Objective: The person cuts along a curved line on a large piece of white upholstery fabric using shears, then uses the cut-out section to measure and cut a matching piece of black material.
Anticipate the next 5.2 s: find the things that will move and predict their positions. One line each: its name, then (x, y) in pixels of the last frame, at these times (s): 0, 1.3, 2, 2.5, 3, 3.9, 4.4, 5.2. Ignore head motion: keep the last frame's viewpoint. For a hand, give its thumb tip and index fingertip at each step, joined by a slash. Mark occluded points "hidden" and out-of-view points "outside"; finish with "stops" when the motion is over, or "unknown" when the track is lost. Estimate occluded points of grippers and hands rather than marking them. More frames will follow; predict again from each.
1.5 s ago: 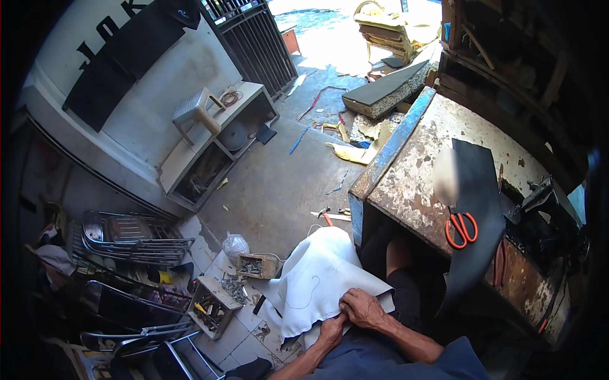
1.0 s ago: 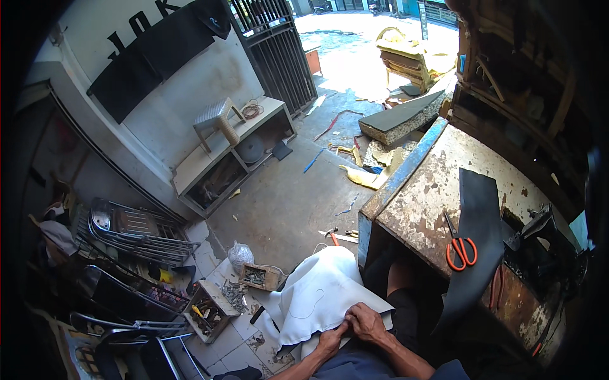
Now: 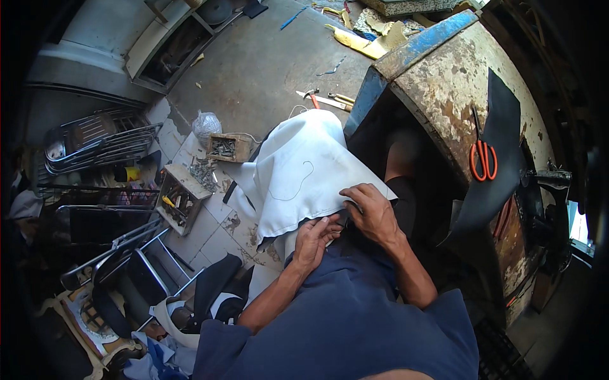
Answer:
white upholstery fabric: (304, 176) (314, 168) (317, 165) (315, 171) (323, 168) stops
left hand: (326, 217)/(334, 215) (362, 202)/(364, 190) (347, 198)/(346, 195) (248, 184)/(256, 192) (317, 200)/(333, 183) (333, 189)/(332, 195) (334, 189)/(334, 195) (333, 177)/(330, 176)
right hand: (349, 202)/(346, 191) (372, 199)/(370, 184) (364, 202)/(363, 188) (375, 200)/(374, 191) (386, 206)/(386, 191) (394, 202)/(395, 191) (358, 210)/(363, 208) (365, 249)/(364, 246)

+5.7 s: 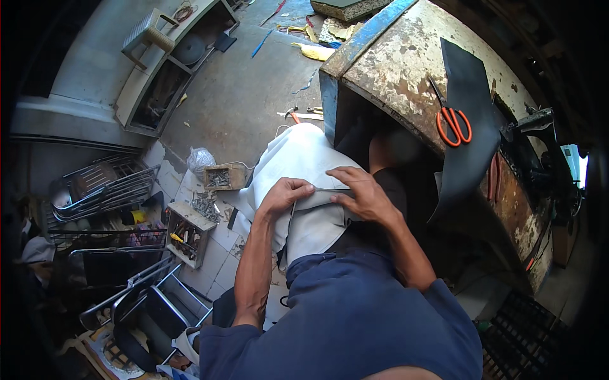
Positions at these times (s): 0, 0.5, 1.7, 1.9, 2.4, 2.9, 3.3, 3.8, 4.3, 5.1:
white upholstery fabric: (303, 171) (297, 175) (299, 175) (296, 178) (294, 180) (300, 188) (300, 186) (299, 186) (303, 187) (302, 182)
left hand: (311, 188)/(313, 192) (307, 196)/(310, 194) (273, 183)/(273, 181) (245, 208)/(246, 208) (295, 220)/(288, 212) (306, 242)/(310, 250) (303, 236)/(310, 233) (284, 234)/(299, 233) (307, 224)/(312, 223) (293, 224)/(297, 223)
right hand: (340, 197)/(336, 179) (329, 194)/(329, 194) (330, 184)/(331, 188) (332, 182)/(332, 184) (337, 206)/(334, 201) (342, 225)/(340, 220) (303, 231)/(300, 225) (305, 222)/(306, 224) (323, 229)/(330, 228) (340, 215)/(343, 209)

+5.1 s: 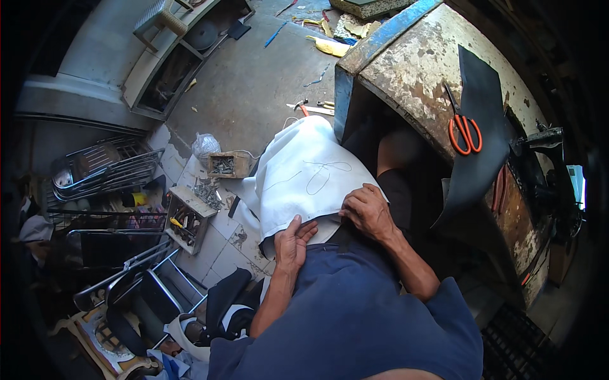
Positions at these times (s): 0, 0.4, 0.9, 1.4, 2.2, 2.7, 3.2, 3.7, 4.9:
orange-handled shears: (462, 123) (462, 123) (462, 123) (467, 124) (338, 226) (340, 234) (343, 217) hidden (453, 134)
left hand: (297, 217)/(300, 216) (273, 217)/(282, 211) (296, 207)/(294, 195) (318, 196)/(317, 191) (313, 208)/(313, 203) (313, 207)/(313, 203) (310, 212)/(310, 208) (310, 207)/(315, 205) (319, 203)/(318, 207)
right hand: (345, 212)/(349, 206) (397, 191)/(407, 175) (367, 177)/(357, 167) (453, 94)/(461, 89) (320, 207)/(323, 206) (319, 205)/(320, 207) (337, 184)/(332, 195) (431, 93)/(435, 80) (329, 205)/(328, 201)

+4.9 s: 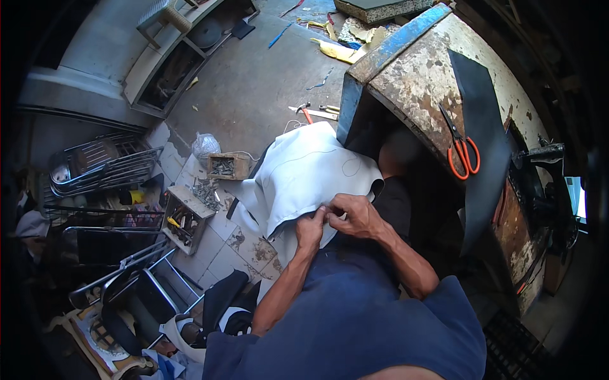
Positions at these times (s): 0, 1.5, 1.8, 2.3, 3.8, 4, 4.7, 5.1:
left hand: (321, 209)/(319, 213) (298, 203)/(310, 200) (301, 202)/(305, 203) (285, 209)/(299, 200) (332, 196)/(335, 190) (313, 188)/(313, 183) (318, 197)/(321, 192) (318, 194)/(323, 186)
right hand: (332, 212)/(332, 209) (309, 210)/(306, 211) (318, 204)/(324, 202) (371, 270)/(371, 271) (340, 195)/(332, 200) (337, 191)/(328, 196) (332, 195)/(330, 203) (333, 189)/(327, 195)

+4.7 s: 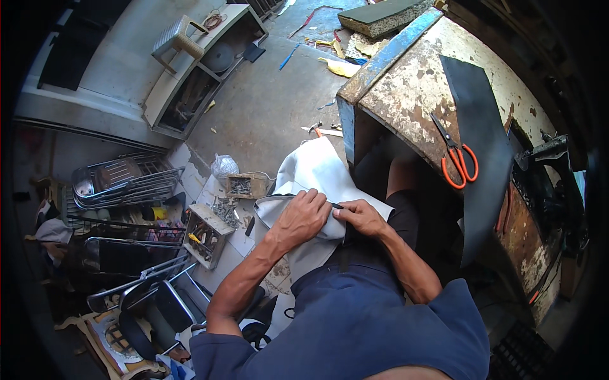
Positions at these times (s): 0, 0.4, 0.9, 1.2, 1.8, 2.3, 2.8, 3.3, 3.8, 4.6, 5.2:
white upholstery fabric: (319, 185) (319, 185) (319, 181) (318, 196) (307, 202) (305, 209) (275, 199) (287, 201) (334, 181) (337, 188) (330, 187)
left hand: (319, 212)/(322, 208) (319, 209)/(323, 202) (316, 208)/(321, 203) (292, 194)/(289, 193) (265, 215)/(265, 213) (138, 260)/(130, 251) (191, 197)/(190, 182) (191, 90)/(198, 68) (357, 211)/(355, 193) (383, 237)/(384, 224) (350, 244)/(354, 240)
right hand: (335, 210)/(333, 218) (336, 205)/(331, 210) (332, 204)/(332, 213) (334, 201)/(329, 206) (320, 199)/(319, 198) (339, 156)/(338, 156) (353, 194)/(342, 173) (414, 198)/(414, 199) (423, 204)/(419, 201) (425, 202)/(416, 196) (391, 226)/(394, 206)

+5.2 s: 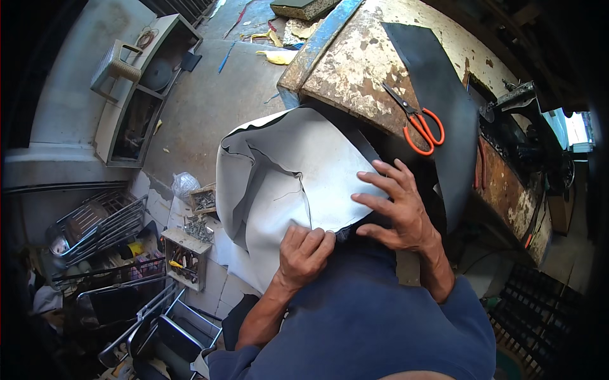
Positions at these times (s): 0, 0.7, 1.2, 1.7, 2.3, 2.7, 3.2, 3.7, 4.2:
white upholstery fabric: (290, 185) (274, 187) (274, 187) (274, 190) (271, 194) (290, 187) (289, 186) (286, 180) (284, 184)
red-handled pliers: (480, 161) (480, 161) (480, 161) (480, 161) (480, 161) (480, 161) (480, 161) (475, 157) (461, 195)
left hand: (326, 238)/(330, 234) (314, 197)/(312, 198) (319, 194)/(320, 202) (311, 193)/(314, 199) (312, 193)/(314, 199) (333, 196)/(331, 195) (337, 195)/(340, 189) (329, 193)/(328, 189) (324, 206)/(325, 201)
right hand: (365, 211)/(364, 190) (337, 200)/(338, 196) (337, 194)/(335, 190) (417, 111)/(421, 95) (329, 208)/(332, 203) (336, 208)/(340, 203) (380, 184)/(385, 181) (471, 135)/(476, 145) (458, 214)/(458, 197)

